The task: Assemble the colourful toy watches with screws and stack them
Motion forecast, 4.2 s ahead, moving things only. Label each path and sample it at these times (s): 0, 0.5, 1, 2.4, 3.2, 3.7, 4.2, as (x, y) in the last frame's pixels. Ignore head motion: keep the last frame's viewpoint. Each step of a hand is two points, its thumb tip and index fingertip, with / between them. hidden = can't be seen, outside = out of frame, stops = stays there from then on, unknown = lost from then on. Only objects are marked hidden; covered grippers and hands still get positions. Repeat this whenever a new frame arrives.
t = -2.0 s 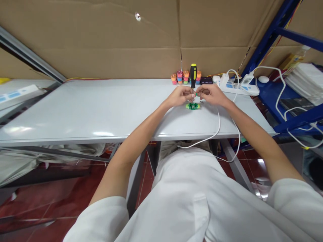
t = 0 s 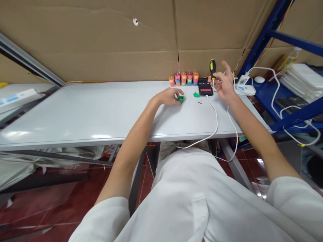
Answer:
black and yellow screwdriver: (213, 70) (219, 80) (216, 80) (219, 74) (217, 77) (213, 82) (214, 84)
green toy watch: (180, 99) (166, 90) (166, 84) (167, 81) stops
orange toy watch: (172, 79) (172, 79) (172, 79) (172, 79) (172, 79) (172, 81) (170, 86)
left hand: (180, 105)/(184, 96) (166, 96)/(167, 92) (168, 92)/(167, 83) (175, 88)/(174, 81) (174, 91)/(174, 81) (171, 91)/(172, 84) (173, 89)/(168, 92)
right hand: (213, 74)/(221, 63) (215, 70)/(212, 72) (215, 71)/(212, 78) (229, 64)/(212, 66) (217, 72)/(211, 71) (210, 76)/(207, 78) (209, 79)/(207, 81)

